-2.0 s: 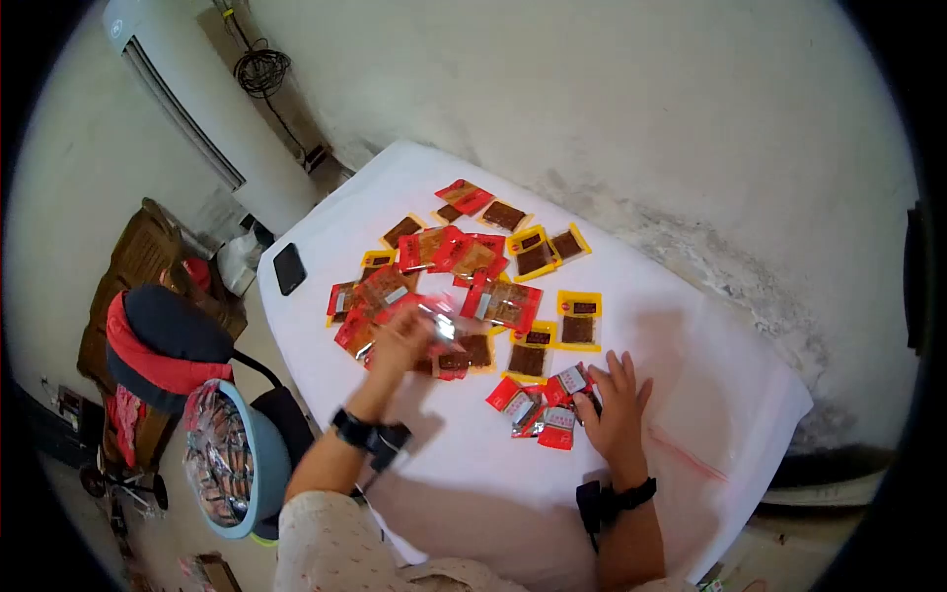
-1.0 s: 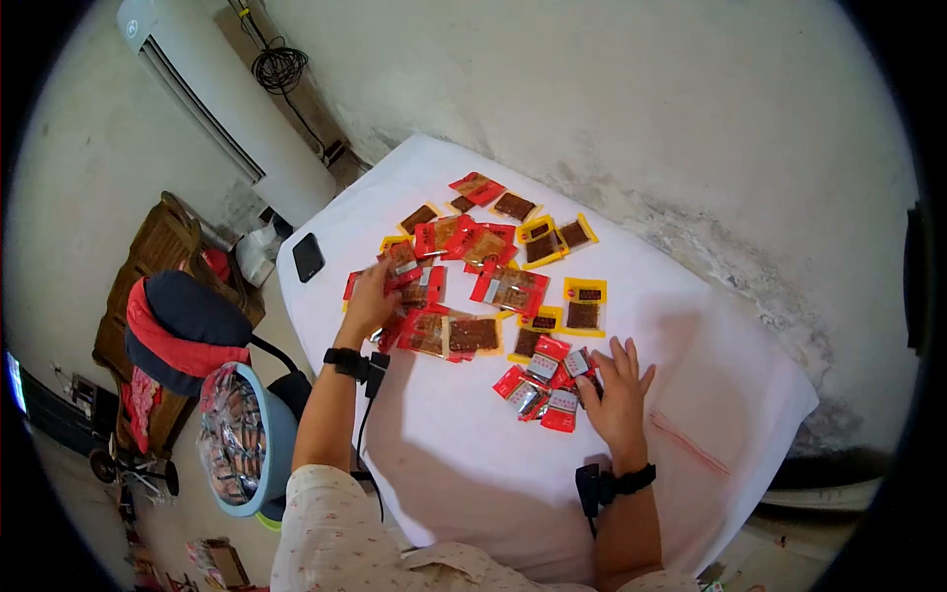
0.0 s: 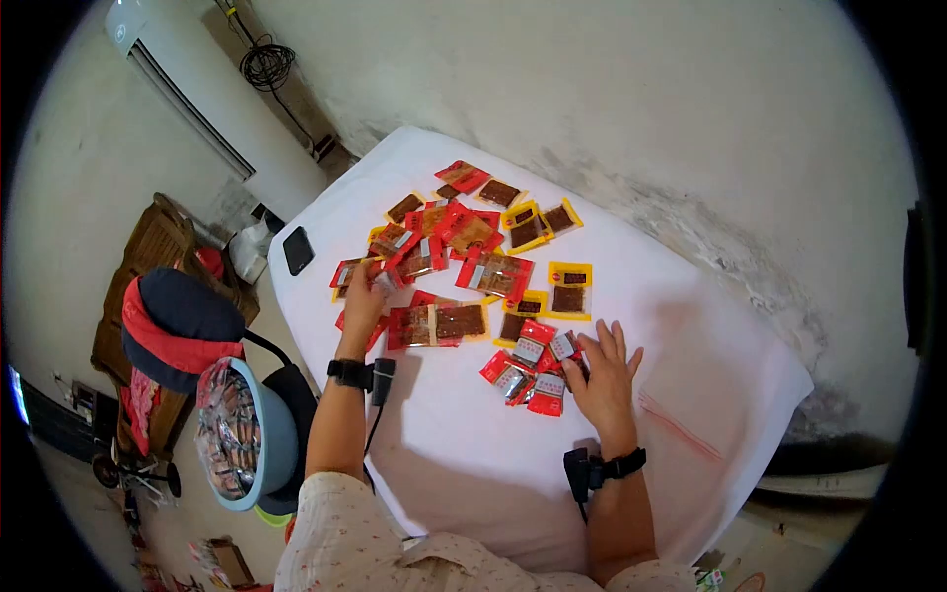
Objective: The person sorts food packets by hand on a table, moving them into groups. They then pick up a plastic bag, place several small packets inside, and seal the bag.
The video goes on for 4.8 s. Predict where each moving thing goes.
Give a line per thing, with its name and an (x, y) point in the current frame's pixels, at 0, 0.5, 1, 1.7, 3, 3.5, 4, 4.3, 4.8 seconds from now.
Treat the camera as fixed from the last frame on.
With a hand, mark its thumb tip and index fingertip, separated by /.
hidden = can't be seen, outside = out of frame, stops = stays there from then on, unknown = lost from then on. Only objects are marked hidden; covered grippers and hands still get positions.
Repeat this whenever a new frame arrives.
small red and silver packet: (385, 280) (492, 403) stops
yellow snack packet: (460, 321) (459, 320) (433, 229) (447, 239) stops
large red snack packet: (359, 313) (359, 313) (360, 316) (362, 321) (446, 312) stops
large red snack packet: (349, 274) (349, 274) (349, 274) (349, 274) (332, 264) (378, 303) stops
left hand: (381, 275)/(373, 255) (438, 336)/(439, 297) (419, 254)/(411, 258) (359, 323)/(327, 310) (340, 268)/(337, 268) (407, 255)/(390, 223) (460, 197)/(442, 185) (435, 193)/(424, 187) (476, 243)/(467, 202)
right hand: (568, 361)/(583, 338) (567, 361)/(583, 339) (567, 361)/(582, 338) (565, 367)/(568, 351) stops

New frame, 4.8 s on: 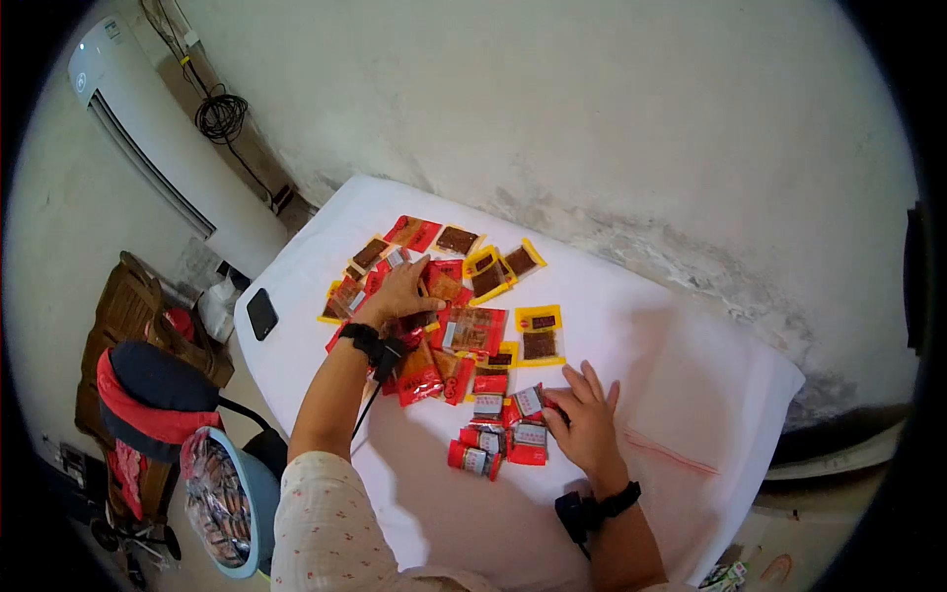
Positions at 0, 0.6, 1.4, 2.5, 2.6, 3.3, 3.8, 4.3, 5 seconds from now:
yellow snack packet: (417, 318) (417, 318) (417, 318) (417, 318) (417, 318) (417, 318) (388, 348) (384, 319) (488, 260)
large red snack packet: (471, 330) (471, 330) (471, 330) (471, 330) (471, 330) (487, 320) (433, 442) stops
left hand: (438, 296)/(425, 253) (378, 299)/(353, 261) (376, 260)/(362, 253) (396, 272)/(378, 245) (423, 331)/(407, 292) (479, 332)/(480, 309) (364, 368)/(354, 349) (381, 323)/(380, 316) (449, 325)/(448, 312)

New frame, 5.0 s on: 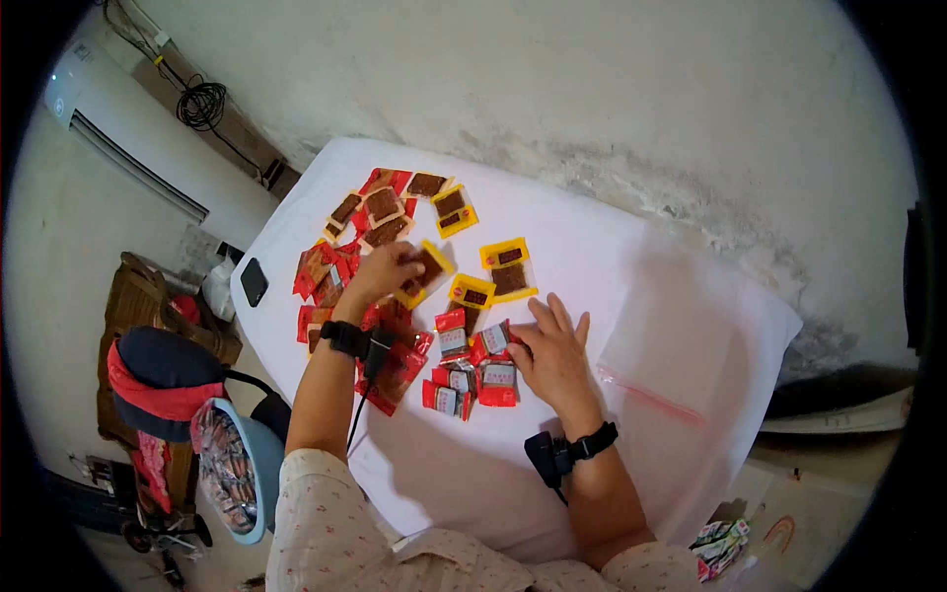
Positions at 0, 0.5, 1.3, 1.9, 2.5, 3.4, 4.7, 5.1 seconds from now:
small red and silver packet: (445, 400) (450, 403) (444, 434) stops
beige-edged brown snack packet: (386, 232) (386, 232) (386, 232) (394, 223) (391, 253) (530, 252) stops
beige-edged brown snack packet: (382, 204) (382, 204) (382, 204) (382, 204) (382, 204) (379, 202) (470, 279) (470, 279)
yellow snack packet: (469, 299) (466, 304) (452, 303) (502, 235) stops
yellow snack packet: (422, 274) (448, 228) stops
left hand: (416, 267)/(416, 256) (462, 351)/(459, 315) (449, 328)/(454, 299) (410, 229)/(385, 204) (397, 265)/(385, 249) (389, 200)/(388, 193) (338, 214)/(333, 213) (358, 214)/(355, 221)

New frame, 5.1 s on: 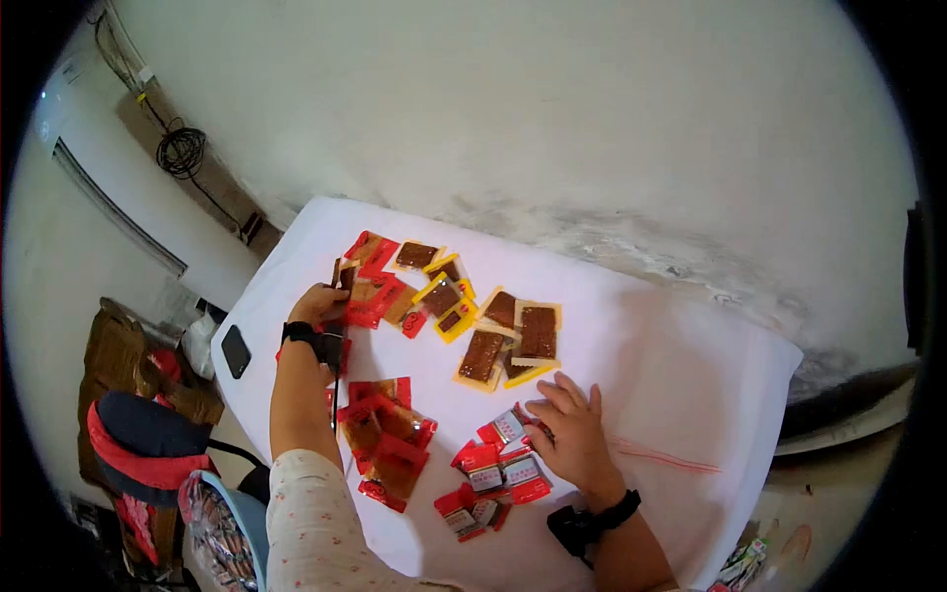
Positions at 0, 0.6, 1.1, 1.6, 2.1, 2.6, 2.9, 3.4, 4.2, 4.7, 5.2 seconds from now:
small red and silver packet: hidden hidden hidden (352, 281) (352, 281) (343, 280) (338, 280) (462, 423) stops
beige-edged brown snack packet: (417, 256) (417, 256) (417, 256) (417, 256) (416, 254) (458, 330) stops
beige-edged brown snack packet: (345, 277) (353, 264) (338, 255) (490, 332) (510, 346) stops
large red snack packet: hidden hidden hidden hidden hidden hidden hidden hidden (362, 370) (396, 364) (396, 364)
left hand: (345, 284)/(342, 290) (350, 271)/(337, 274) (343, 261)/(333, 262) (416, 299)/(421, 276) (410, 266)/(407, 239) (368, 263)/(367, 251) (341, 283)/(332, 273) (392, 399)/(381, 370) (378, 400)/(353, 350) (358, 356)/(320, 328) (353, 339)/(329, 336)

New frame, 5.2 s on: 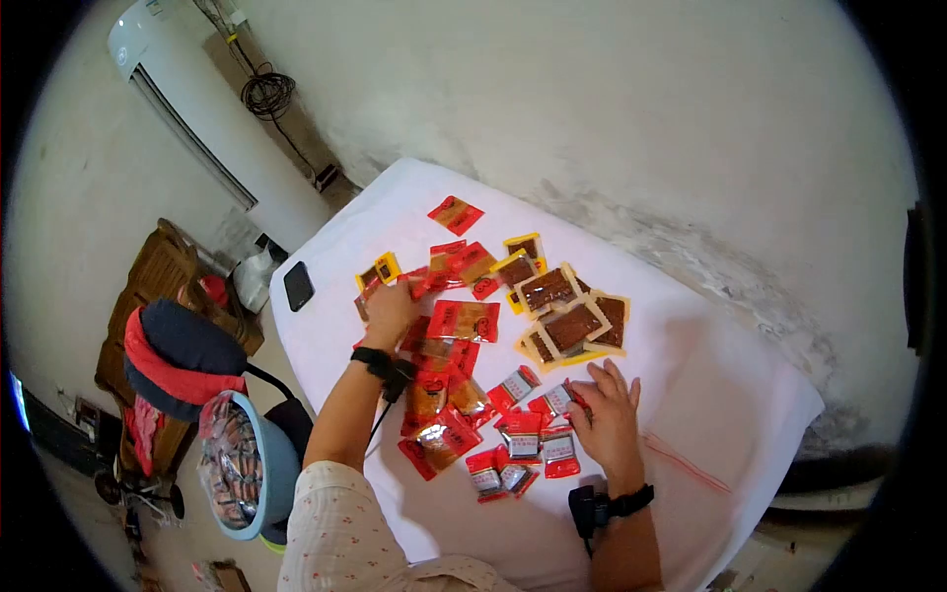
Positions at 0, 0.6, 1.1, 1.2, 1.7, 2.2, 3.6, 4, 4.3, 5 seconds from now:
beige-edged brown snack packet: (373, 372) (373, 372) (373, 372) (373, 372) (368, 384) (353, 332) hidden hidden hidden hidden
large red snack packet: (440, 443) (440, 443) (440, 443) (440, 443) (440, 443) (440, 443) (440, 443) (458, 391) (416, 311) (410, 288)
large red snack packet: (382, 355) (382, 355) (382, 355) (382, 355) (382, 355) (382, 355) (382, 355) (382, 355) (382, 355) (386, 303)
large red snack packet: (463, 321) (463, 321) (463, 321) (463, 321) (463, 321) (463, 321) (463, 321) (463, 321) (461, 297) (459, 298)
large red snack packet: (368, 304) (371, 303) (364, 301) (367, 282) (429, 247) stops
left hand: (424, 293)/(400, 286) (380, 276)/(352, 267) (357, 301)/(357, 296) (354, 286)/(356, 279) (378, 373)/(350, 340) (326, 314)/(340, 315) (440, 392)/(427, 346) (456, 416)/(453, 376) (434, 348)/(427, 307) (397, 309)/(363, 285)

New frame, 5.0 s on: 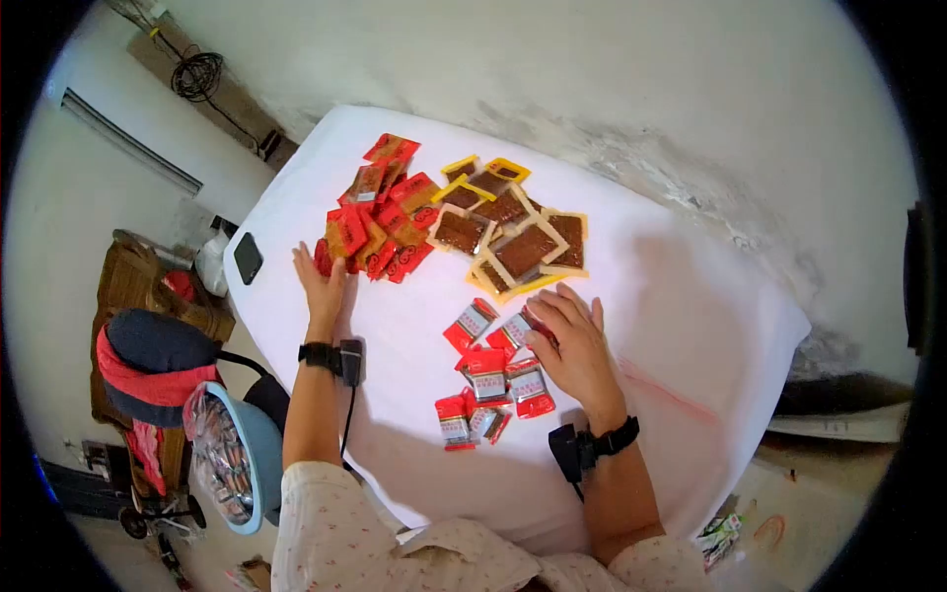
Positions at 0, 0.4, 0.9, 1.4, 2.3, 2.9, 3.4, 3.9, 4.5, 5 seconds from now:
clear zip bag: (687, 346) (687, 346) (687, 346) (702, 345) (663, 410) (435, 473) (384, 473) (390, 475) (376, 475) (319, 459)
small red and silver packet: (528, 389) (531, 392) (519, 452) stops
small red and silver packet: (485, 422) (485, 422) (482, 449) (474, 456) (474, 456) hidden hidden hidden hidden hidden
small red and silver packet: (471, 324) (471, 324) (471, 324) (471, 324) (477, 331) (459, 390) (439, 452) stops
left hand: (342, 260)/(304, 242) (481, 433)/(440, 348) (472, 441)/(461, 390) (449, 477)/(442, 454) (495, 392)/(493, 347) (373, 512)/(348, 505) (388, 519)/(389, 509) (397, 508)/(396, 504) (385, 510)/(393, 512) (342, 492)/(350, 487)
right hand: (532, 333)/(534, 305) (515, 341)/(514, 316) (516, 453)/(539, 411) (691, 398)/(698, 383) (646, 471)/(651, 472) (443, 527)/(440, 522) (424, 523)/(425, 523) (430, 521)/(433, 524) (396, 522)/(410, 498) (347, 510)/(346, 492)

